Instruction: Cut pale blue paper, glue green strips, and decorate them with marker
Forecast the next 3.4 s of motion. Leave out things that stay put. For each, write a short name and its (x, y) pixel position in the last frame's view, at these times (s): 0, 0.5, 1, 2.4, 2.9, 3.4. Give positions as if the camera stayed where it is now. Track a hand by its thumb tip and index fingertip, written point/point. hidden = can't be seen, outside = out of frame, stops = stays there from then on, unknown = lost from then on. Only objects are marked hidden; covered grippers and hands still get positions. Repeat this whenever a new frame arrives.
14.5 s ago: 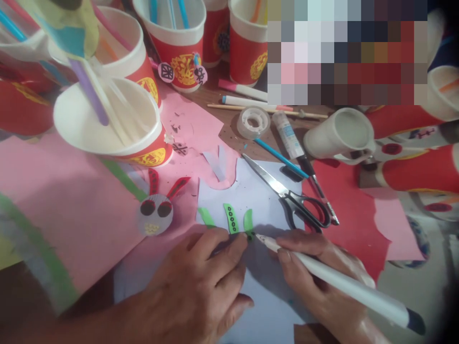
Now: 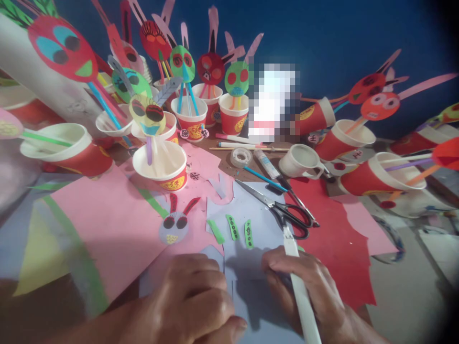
white marker pen: (300, 291) (267, 279) (232, 266) (224, 243) stops
black marker cap: (275, 189) (275, 189) (275, 189) (282, 185) (258, 205) (250, 219)
left hand: (227, 308)/(220, 342) (267, 313)/(262, 334) (238, 291)/(245, 312) (223, 234)/(219, 268) (226, 236)/(225, 262) (228, 238)/(222, 265)

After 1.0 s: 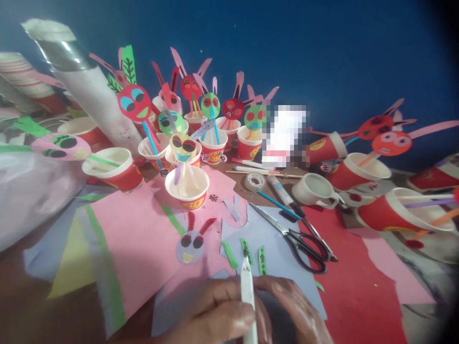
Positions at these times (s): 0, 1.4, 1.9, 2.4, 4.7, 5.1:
white marker pen: (247, 294) (239, 274) (242, 272) (243, 273) (269, 207) (269, 207)
black marker cap: (288, 215) (298, 213) (275, 232) (268, 246) (295, 213) (295, 213)
left hand: (262, 318)/(266, 343) (243, 258)/(237, 294) (245, 261)/(243, 288) (247, 263)/(240, 291) outside (216, 292)/(229, 291)
right hand: (267, 332)/(266, 286) (296, 215)/(289, 212) (282, 227)/(278, 226) (274, 245)/(272, 241) (272, 232)/(261, 233) (263, 239)/(257, 240)

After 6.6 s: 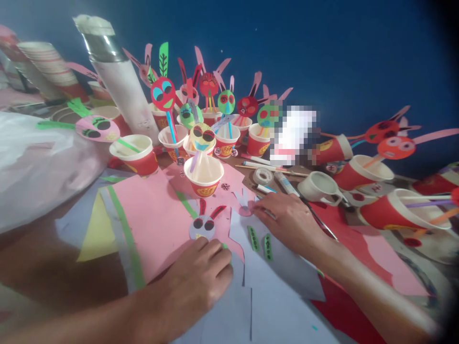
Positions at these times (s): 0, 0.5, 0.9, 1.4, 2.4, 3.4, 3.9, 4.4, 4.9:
green paper strip with black circles: (254, 239) (254, 239) (254, 239) (254, 239) (254, 239) (246, 209) stops
green paper strip with black circles: (268, 247) (268, 247) (268, 247) (268, 247) (268, 247) (268, 247) (268, 247) (260, 213) (262, 212)
pale blue paper strip: (242, 202) (242, 202) (239, 227) (232, 282) (217, 311) hidden hidden hidden (237, 264)
pale blue paper strip: hidden hidden hidden (247, 274) (233, 304) hidden hidden hidden (256, 266)
left hand: (218, 279)/(224, 282) (217, 267)/(224, 277) (204, 312)/(199, 335) (266, 308)/(242, 294) (218, 312)/(219, 323) (232, 296)/(241, 309) (235, 295)/(245, 304) (237, 299)/(245, 309) (253, 278)/(246, 286)
right hand: (258, 208)/(255, 211) (251, 201)/(253, 207) (275, 234)/(277, 242) (260, 293)/(270, 314) (254, 247)/(249, 224) (252, 213)/(251, 199) (277, 279)/(272, 261) (267, 232)/(263, 216) (269, 257)/(264, 265)

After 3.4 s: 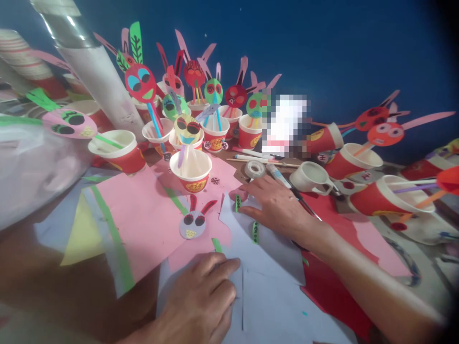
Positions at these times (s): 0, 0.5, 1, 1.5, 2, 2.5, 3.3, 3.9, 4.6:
green paper strip with black circles: (255, 231) (255, 231) (252, 206) stops
pale blue paper strip: hidden hidden hidden (228, 258) (229, 249) (236, 246) (226, 237) (227, 242) (230, 241)
pale blue paper strip: hidden hidden hidden (246, 260) (259, 249) (259, 252) (254, 240) (255, 235) (257, 239)
left hand: (223, 290)/(232, 302) (226, 289)/(236, 297) (227, 293)/(236, 302) (243, 272)/(236, 280) (245, 255)/(245, 262) (257, 258)/(261, 277) (246, 247)/(239, 260) (244, 258)/(240, 262) (245, 250)/(249, 258)
right hand: (244, 207)/(243, 193) (268, 271)/(264, 253) (259, 225)/(255, 209) (257, 250)/(254, 258) (257, 237)/(265, 248) (255, 246)/(260, 256) (253, 238)/(263, 251) (263, 233)/(268, 244) (264, 238)/(270, 248)

